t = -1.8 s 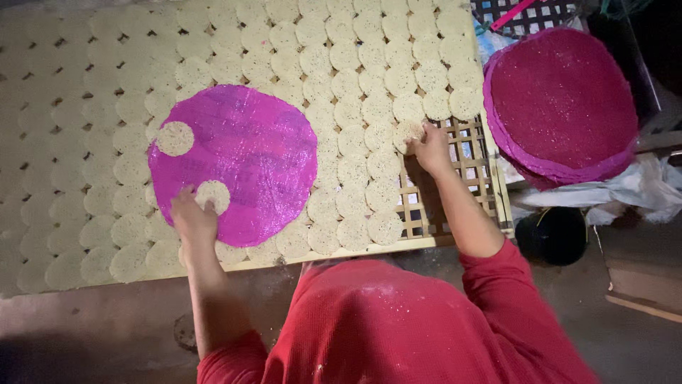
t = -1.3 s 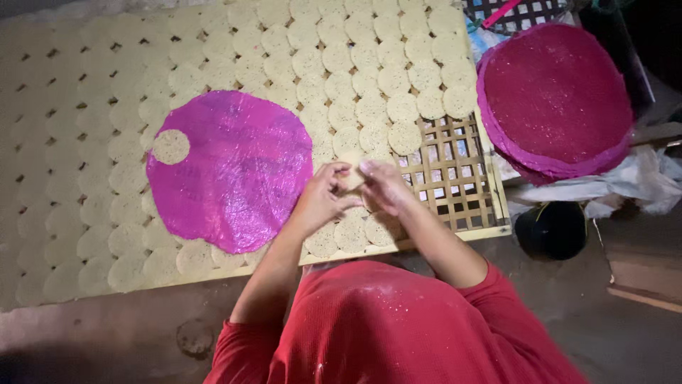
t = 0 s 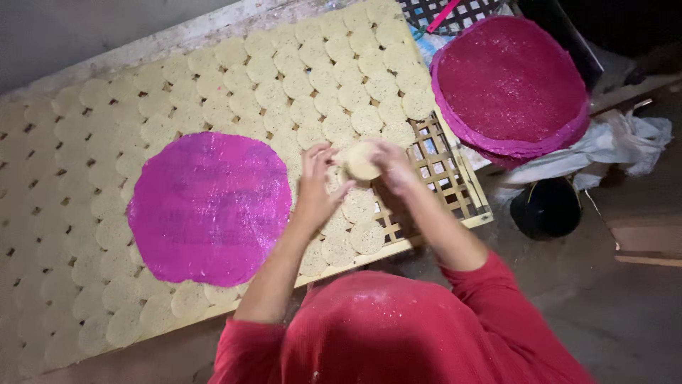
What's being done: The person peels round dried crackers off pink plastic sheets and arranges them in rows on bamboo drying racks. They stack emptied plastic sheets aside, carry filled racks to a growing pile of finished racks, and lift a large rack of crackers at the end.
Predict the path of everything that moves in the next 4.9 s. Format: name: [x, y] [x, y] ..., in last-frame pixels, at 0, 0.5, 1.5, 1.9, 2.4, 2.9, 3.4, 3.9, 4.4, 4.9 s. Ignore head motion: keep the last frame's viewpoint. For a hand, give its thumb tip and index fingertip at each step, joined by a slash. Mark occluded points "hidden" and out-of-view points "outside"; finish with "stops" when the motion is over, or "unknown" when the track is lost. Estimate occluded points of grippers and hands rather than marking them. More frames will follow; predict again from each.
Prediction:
pink plastic sheet: [210, 208] [215, 208] [539, 31] [514, 72] hidden hidden hidden hidden hidden [502, 111]
round cracker: [362, 160] [425, 125] [420, 133] stops
round cracker: hidden hidden hidden hidden hidden outside outside outside outside [1, 336]
round cracker: hidden hidden hidden hidden hidden outside outside outside outside [35, 351]
round cracker: hidden hidden hidden hidden hidden outside outside outside outside [78, 362]
round cracker: hidden hidden hidden hidden hidden outside outside outside outside [9, 366]
left hand: [346, 185]/[329, 151] [285, 206]/[263, 190] [353, 221]/[343, 204] [277, 257]/[267, 244] outside outside outside outside outside outside
right hand: [373, 154]/[369, 139] [426, 129]/[437, 107] [566, 80]/[571, 70] [550, 103]/[554, 97] [279, 191]/[286, 171] [61, 257]/[51, 246] outside outside outside outside

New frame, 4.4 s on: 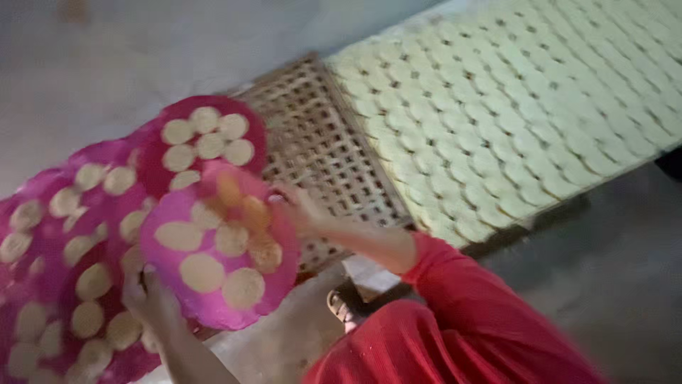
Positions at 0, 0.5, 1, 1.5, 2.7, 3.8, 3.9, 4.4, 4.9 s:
pink plastic sheet: [220, 245] [540, 210] [646, 123] [617, 90] stops
round cracker: [178, 236] [514, 164] [628, 82] [610, 54] stops
round cracker: [208, 213] [550, 169] [656, 96] [632, 64] [632, 64] outside outside outside outside
round cracker: [228, 190] [591, 173] outside [662, 84] outside outside stops
round cracker: [254, 213] [590, 201] outside [656, 102] [656, 102] [656, 102] [656, 102] outside outside
round cracker: [264, 253] [557, 235] [634, 158] [645, 108] stops
round cracker: [243, 288] [537, 244] [641, 146] hidden outside stops
round cracker: [202, 273] [496, 201] [595, 115] [587, 80] stops
round cracker: [232, 238] [547, 202] [644, 124] [635, 82] stops
left hand: [153, 267]/[157, 260] [473, 166]/[477, 161] [613, 68]/[616, 64] [628, 78]/[623, 68] [616, 62]/[595, 51] [635, 108]/[631, 93] [635, 108]/[629, 94] outside [608, 90]/[592, 80]
right hand: [275, 199]/[274, 196] [637, 200]/[627, 191] outside [651, 98]/[663, 88] [677, 66]/outside outside outside outside outside

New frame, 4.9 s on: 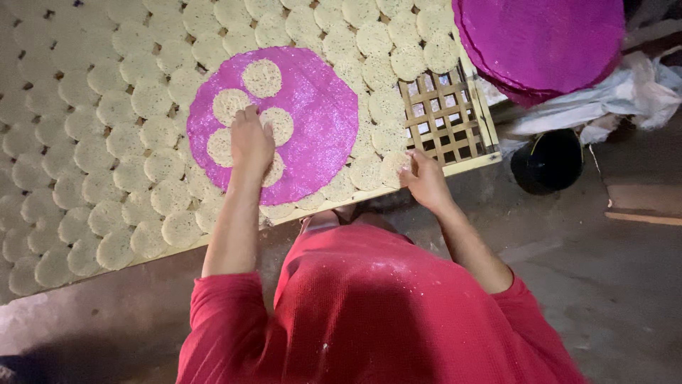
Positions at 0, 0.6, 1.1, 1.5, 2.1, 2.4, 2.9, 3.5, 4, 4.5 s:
pink plastic sheet: [273, 125] [273, 125] [273, 125] [273, 125] [273, 125] [273, 125] [273, 125] [273, 125] [320, 117] [322, 113]
round cracker: [262, 78] [262, 78] [263, 79] [332, 83] [420, 130] stops
round cracker: [271, 169] [271, 169] [271, 169] [271, 169] [270, 170] [274, 168] [419, 157] [434, 159] stops
round cracker: [224, 147] [224, 147] [224, 147] [224, 147] [224, 147] [224, 147] [224, 147] [224, 147] [264, 138] [290, 133]
round cracker: [231, 107] [231, 107] [231, 107] [231, 107] [231, 107] [231, 107] [231, 107] [248, 106] [321, 104] [328, 106]
round cracker: [275, 126] [357, 132] [413, 95] [420, 97] stops
left hand: [270, 124]/[254, 106] [348, 142]/[345, 133] [262, 74]/[233, 49] [339, 81]/[336, 96] [265, 177]/[259, 154] [272, 172]/[269, 162] [300, 150]/[292, 136] [242, 109]/[235, 94] [317, 122]/[298, 91] [275, 133]/[267, 123]
right hand: [400, 170]/[405, 158] [371, 130]/[365, 125] [414, 95]/[425, 72] [374, 97]/[367, 95] [424, 129]/[431, 113] [420, 131]/[429, 115] [422, 165]/[421, 152] [418, 143]/[425, 127] [337, 98]/[331, 88] [328, 107]/[336, 98]

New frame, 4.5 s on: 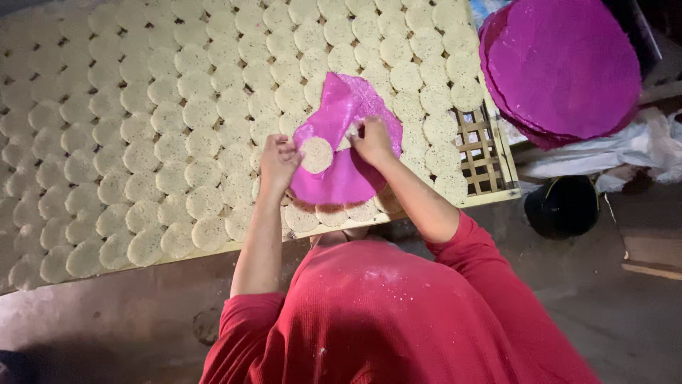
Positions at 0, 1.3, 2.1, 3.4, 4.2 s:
pink plastic sheet: [343, 141] [367, 139] [377, 148] hidden hidden
round cracker: [314, 155] [390, 138] [466, 163] hidden hidden
round cracker: [350, 134] [470, 143] stops
left hand: [298, 155]/[291, 145] [361, 148]/[366, 141] [344, 138]/[350, 136] [262, 199]/[261, 185] [15, 214]/[3, 200]
right hand: [349, 135]/[358, 128] [420, 142]/[423, 126] [462, 163]/[476, 146] [476, 109]/[505, 95] [92, 203]/[89, 188]

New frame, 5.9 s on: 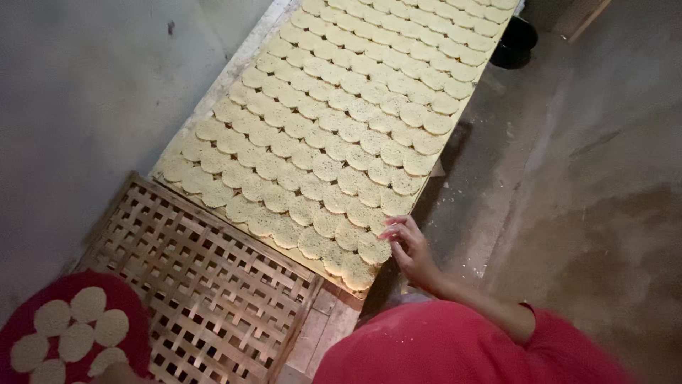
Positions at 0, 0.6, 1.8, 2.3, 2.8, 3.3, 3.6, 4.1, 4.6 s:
round cracker: hidden hidden [476, 7] outside outside stops
round cracker: hidden [389, 184] [501, 5] outside stops
right hand: [391, 241]/[383, 239] [397, 179]/[384, 176] [497, 10]/[500, 0] outside outside outside outside outside outside

